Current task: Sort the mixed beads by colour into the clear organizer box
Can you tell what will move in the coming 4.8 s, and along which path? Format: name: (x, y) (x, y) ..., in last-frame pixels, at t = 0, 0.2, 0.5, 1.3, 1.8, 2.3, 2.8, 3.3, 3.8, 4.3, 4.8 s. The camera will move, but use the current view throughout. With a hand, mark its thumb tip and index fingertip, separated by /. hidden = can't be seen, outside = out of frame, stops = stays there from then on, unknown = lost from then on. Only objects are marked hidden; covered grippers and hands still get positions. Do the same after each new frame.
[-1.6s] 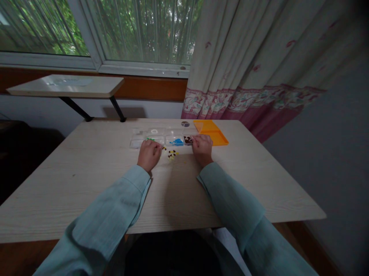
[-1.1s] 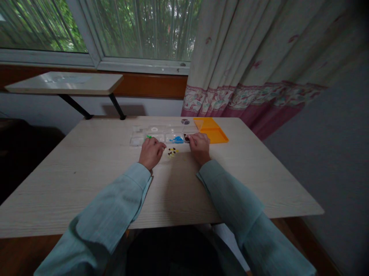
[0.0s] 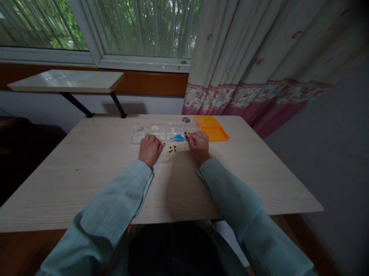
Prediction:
left hand: (164, 145)/(161, 147) (164, 143)/(163, 146) (166, 143)/(166, 147) (162, 141)/(164, 142) (160, 145)/(162, 142) (162, 147)/(164, 144) (164, 147)/(162, 146) (164, 146)/(162, 147) (166, 140)/(167, 143) (168, 142)/(170, 145) (165, 143)/(166, 142)
right hand: (188, 135)/(187, 136) (178, 142)/(177, 140) (170, 147)/(168, 145) (189, 135)/(187, 135) (194, 135)/(193, 134) (192, 135)/(191, 136) (191, 135)/(189, 136) (185, 138)/(183, 138) (170, 145)/(166, 139) (170, 145)/(168, 144) (194, 133)/(194, 134)

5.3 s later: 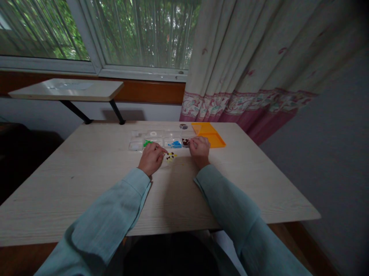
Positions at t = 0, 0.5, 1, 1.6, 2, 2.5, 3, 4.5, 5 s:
left hand: (163, 154)/(167, 152) (164, 157)/(167, 156) (168, 159)/(169, 156) (168, 159)/(168, 157) (169, 158)/(168, 156) (168, 154)/(166, 155) (166, 164)/(166, 162) (166, 149)/(164, 147) (176, 163)/(172, 146)
right hand: (191, 140)/(189, 141) (186, 142)/(186, 143) (185, 142)/(185, 143) (185, 142)/(185, 143) (185, 142)/(184, 143) (180, 145)/(179, 146) (181, 144)/(180, 146) (167, 154)/(166, 152) (186, 140)/(186, 140)

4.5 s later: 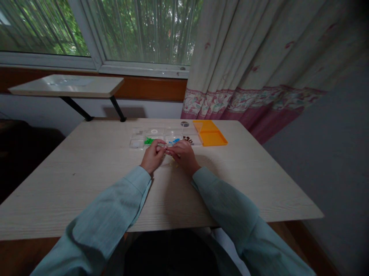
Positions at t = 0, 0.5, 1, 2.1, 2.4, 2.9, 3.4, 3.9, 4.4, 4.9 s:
left hand: (167, 147)/(165, 145) (177, 161)/(173, 144) (185, 161)/(180, 143) (176, 155)/(174, 152) (174, 154)/(172, 153) (173, 151)/(172, 151) (170, 155)/(173, 152) (172, 155)/(174, 154) (174, 155)/(174, 154) (173, 153)/(171, 154)
right hand: (168, 152)/(167, 150) (188, 138)/(187, 138) (191, 138)/(190, 139) (190, 138)/(189, 139) stops

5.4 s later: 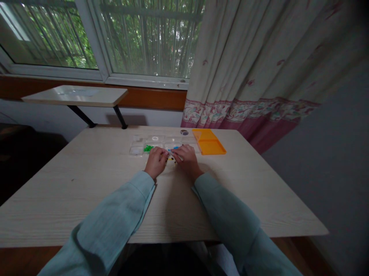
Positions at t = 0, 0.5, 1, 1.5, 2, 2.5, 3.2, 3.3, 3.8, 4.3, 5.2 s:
left hand: (167, 153)/(167, 155) (167, 150)/(168, 154) (168, 151)/(170, 154) (170, 153)/(173, 152) (171, 158)/(171, 156) (184, 185)/(183, 182) (173, 175)/(170, 168) (174, 174)/(170, 168) (170, 159)/(167, 160) (166, 152)/(165, 158) (160, 149)/(161, 153)
right hand: (173, 154)/(171, 151) (172, 154)/(169, 152) (171, 153)/(172, 151) (174, 150)/(173, 154) (182, 147)/(180, 149) (186, 145)/(183, 147) (186, 146)/(184, 148) (186, 146)/(183, 148) (180, 148)/(179, 151) (169, 156)/(167, 155) (190, 146)/(190, 148)

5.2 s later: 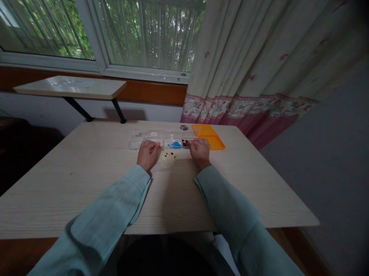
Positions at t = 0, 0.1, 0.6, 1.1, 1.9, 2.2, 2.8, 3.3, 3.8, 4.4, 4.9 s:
dark brown bead: (164, 156) (164, 156) (164, 156) (162, 155) (162, 156) (163, 155) (165, 153) (167, 151) (171, 151) hidden hidden
left hand: (159, 144)/(161, 149) (159, 144)/(160, 149) (166, 156)/(164, 154) (164, 157)/(165, 156) (165, 158)/(165, 156) (166, 158)/(165, 157) (166, 156)/(164, 155) (165, 152)/(164, 152) (166, 151)/(165, 152) (164, 150)/(164, 150) (166, 155)/(167, 152)
right hand: (190, 142)/(189, 143) (191, 141)/(189, 143) (192, 140)/(189, 141) (192, 140)/(189, 141) (191, 140)/(188, 142) (191, 140)/(188, 141) (191, 140)/(188, 141) (170, 154)/(168, 150) (171, 151)/(170, 151) (191, 141)/(189, 140) (191, 140)/(188, 140)

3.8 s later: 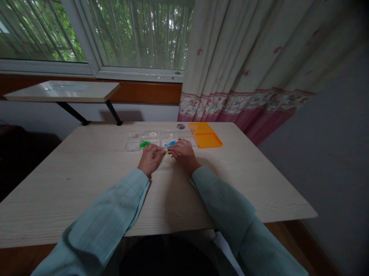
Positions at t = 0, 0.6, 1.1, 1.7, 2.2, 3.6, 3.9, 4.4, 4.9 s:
dark brown bead: (164, 153) (164, 153) (164, 153) (164, 153) hidden (177, 141) (184, 140) hidden hidden
right hand: (169, 151)/(168, 151) (188, 140)/(186, 139) (188, 139)/(186, 139) (186, 139)/(184, 140) (187, 139)/(184, 140) (177, 143)/(176, 142) (186, 140)/(185, 140) stops

